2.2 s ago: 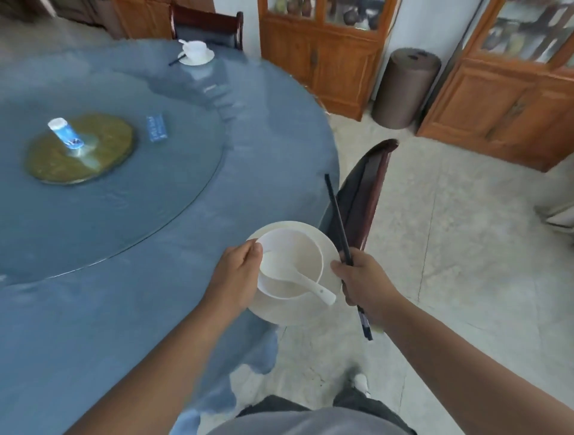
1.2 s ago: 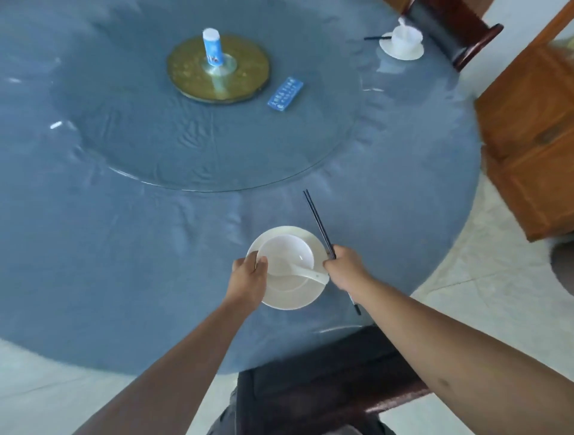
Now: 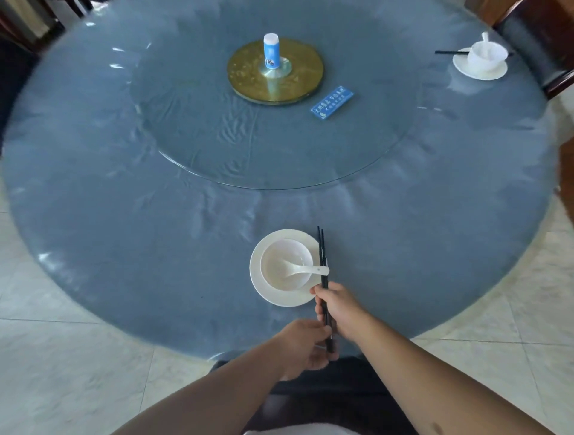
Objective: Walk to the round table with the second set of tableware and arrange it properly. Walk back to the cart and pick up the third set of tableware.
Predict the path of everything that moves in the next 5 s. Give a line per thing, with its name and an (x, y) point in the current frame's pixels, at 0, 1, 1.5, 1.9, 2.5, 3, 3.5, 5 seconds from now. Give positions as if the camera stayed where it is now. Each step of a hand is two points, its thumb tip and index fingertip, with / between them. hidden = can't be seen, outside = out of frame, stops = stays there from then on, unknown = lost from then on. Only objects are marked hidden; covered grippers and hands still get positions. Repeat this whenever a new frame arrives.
pair of black chopsticks: (325, 285) (314, 267) (310, 265) (308, 275) (308, 275) (308, 275) hidden hidden
left hand: (329, 329)/(335, 334) (302, 319)/(306, 314) (303, 313)/(305, 313) (281, 291)/(264, 262) (326, 266)/(284, 182) (226, 313)/(145, 238) outside outside
right hand: (317, 291)/(313, 295) (310, 293)/(315, 280) (310, 293)/(313, 294) (343, 289)/(355, 268) (356, 261)/(387, 183) (246, 298)/(254, 203) outside outside

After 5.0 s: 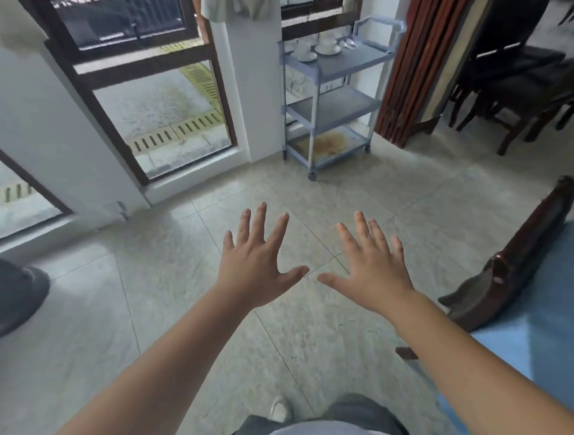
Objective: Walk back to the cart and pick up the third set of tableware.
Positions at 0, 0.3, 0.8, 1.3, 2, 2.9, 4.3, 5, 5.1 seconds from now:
pair of black chopsticks: hidden hidden hidden (372, 48) (372, 48) (372, 48) (367, 51) (356, 38) (355, 39)
left hand: (307, 266)/(284, 211) (315, 187)/(303, 152) (323, 111)/(314, 92) (339, 65)/(338, 53) (364, 44)/(360, 34) (357, 56)/(348, 55) (357, 56)/(348, 56) (333, 46)/(325, 50) (329, 43)/(320, 49)
right hand: (318, 271)/(343, 218) (328, 189)/(347, 162) (335, 118)/(349, 103) (349, 75)/(364, 67) (370, 46)/(378, 38) (370, 50)/(368, 44) (373, 50)/(373, 51) (355, 35)/(355, 36) (354, 38)/(354, 39)

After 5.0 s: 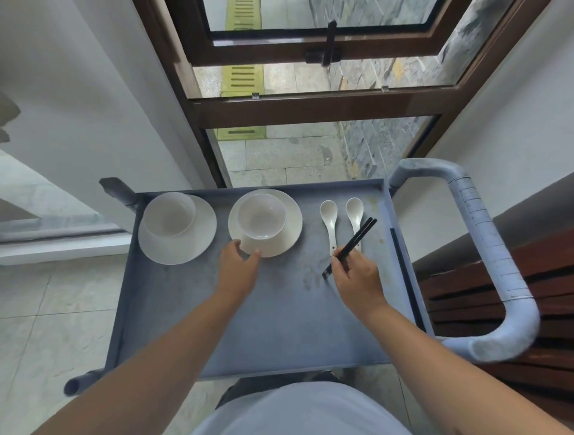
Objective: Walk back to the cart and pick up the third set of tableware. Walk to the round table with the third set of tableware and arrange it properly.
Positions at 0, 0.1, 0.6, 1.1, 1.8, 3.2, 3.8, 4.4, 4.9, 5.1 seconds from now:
white plate: (271, 243) (273, 243) (275, 246) (281, 251) (286, 253) outside hidden hidden hidden hidden
white bowl: (262, 216) (262, 216) (263, 218) (269, 226) (260, 235) outside hidden hidden hidden hidden
white soup spoon: (330, 222) (330, 222) (330, 222) (330, 222) (332, 248) outside hidden hidden hidden hidden
pair of black chopsticks: (350, 247) (350, 243) (340, 212) (327, 214) (342, 232) outside hidden hidden hidden hidden
left hand: (258, 250)/(242, 241) (254, 234)/(234, 228) (246, 221)/(245, 209) (251, 227)/(253, 223) (247, 240)/(251, 227) unknown
right hand: (336, 257)/(334, 260) (334, 257)/(331, 261) (340, 222)/(337, 231) (327, 225)/(329, 228) (328, 236)/(327, 249) outside unknown

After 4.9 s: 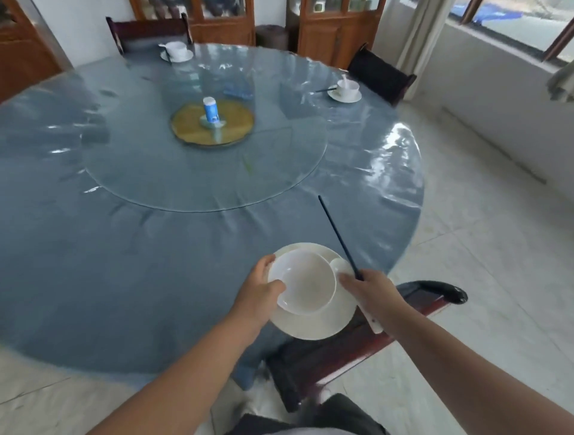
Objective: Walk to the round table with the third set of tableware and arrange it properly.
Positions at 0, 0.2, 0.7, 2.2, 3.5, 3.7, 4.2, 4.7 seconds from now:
white plate: (316, 322) (318, 289) (308, 275) (302, 275) stops
white bowl: (302, 282) (301, 261) (286, 256) stops
white soup spoon: (345, 274) (333, 251) (328, 260) (317, 254) (293, 250) stops
pair of black chopsticks: (353, 266) (339, 246) (317, 245) (330, 255) (329, 259) (319, 258) (312, 255) (313, 258)
left hand: (281, 285)/(278, 255) (285, 265)/(266, 243) (276, 266)/(267, 257) (284, 266)/(262, 246) (345, 282)/(346, 285) (340, 290)/(347, 289) (330, 293)/(336, 291) (318, 297)/(308, 281)
right hand: (340, 276)/(346, 290) (331, 252)/(338, 264) (313, 248)/(325, 254) (327, 269)/(333, 276) (327, 269)/(326, 274) (318, 268)/(324, 280) (323, 279)/(331, 284) (328, 273)/(330, 279)

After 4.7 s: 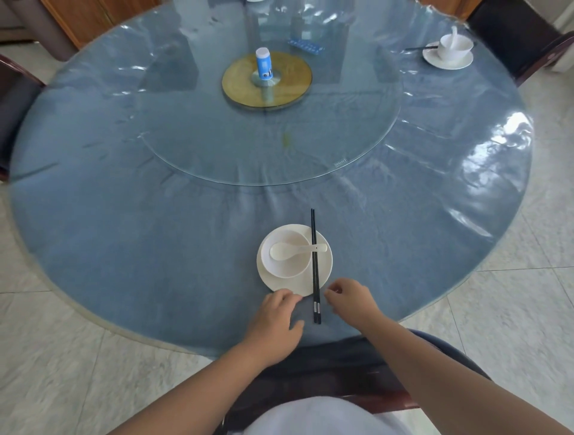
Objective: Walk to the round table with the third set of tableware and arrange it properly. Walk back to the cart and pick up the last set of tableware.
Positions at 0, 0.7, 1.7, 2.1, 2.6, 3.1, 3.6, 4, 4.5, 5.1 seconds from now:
left hand: (301, 318)/(299, 293) (270, 332)/(242, 277) outside unknown
right hand: (327, 292)/(328, 298) (295, 328)/(310, 270) outside unknown

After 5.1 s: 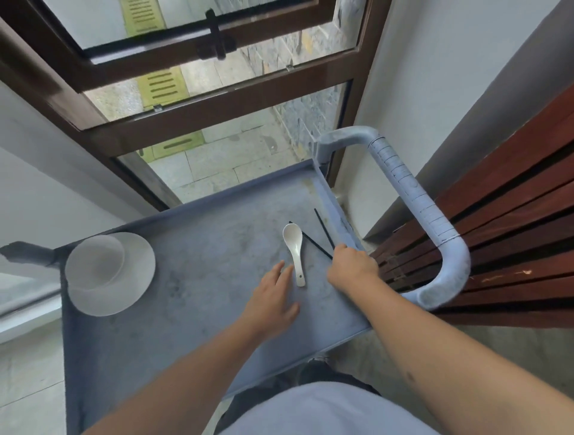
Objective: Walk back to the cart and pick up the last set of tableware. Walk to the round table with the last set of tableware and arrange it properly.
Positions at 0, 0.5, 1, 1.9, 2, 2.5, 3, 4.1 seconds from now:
white plate: (119, 285) (119, 285) (136, 279) (138, 240) (140, 241) (204, 252) outside outside
white bowl: (95, 263) (95, 263) (91, 263) (127, 275) (126, 274) (185, 297) outside hidden
white soup spoon: (295, 251) (293, 251) (204, 263) (162, 257) (165, 257) (234, 292) outside hidden
pair of black chopsticks: (332, 253) (313, 232) (228, 247) (193, 251) (195, 252) (264, 281) outside hidden
left hand: (298, 301)/(289, 262) (203, 311)/(183, 294) (77, 283)/(71, 287) (99, 283)/(101, 276) (98, 284)/(99, 274) (151, 296)/(156, 288) (366, 404)/(378, 388) unknown
right hand: (339, 265)/(340, 261) (292, 242)/(305, 249) (205, 258)/(207, 267) (155, 258)/(165, 259) (159, 267)/(167, 262) (227, 300)/(233, 293) outside unknown

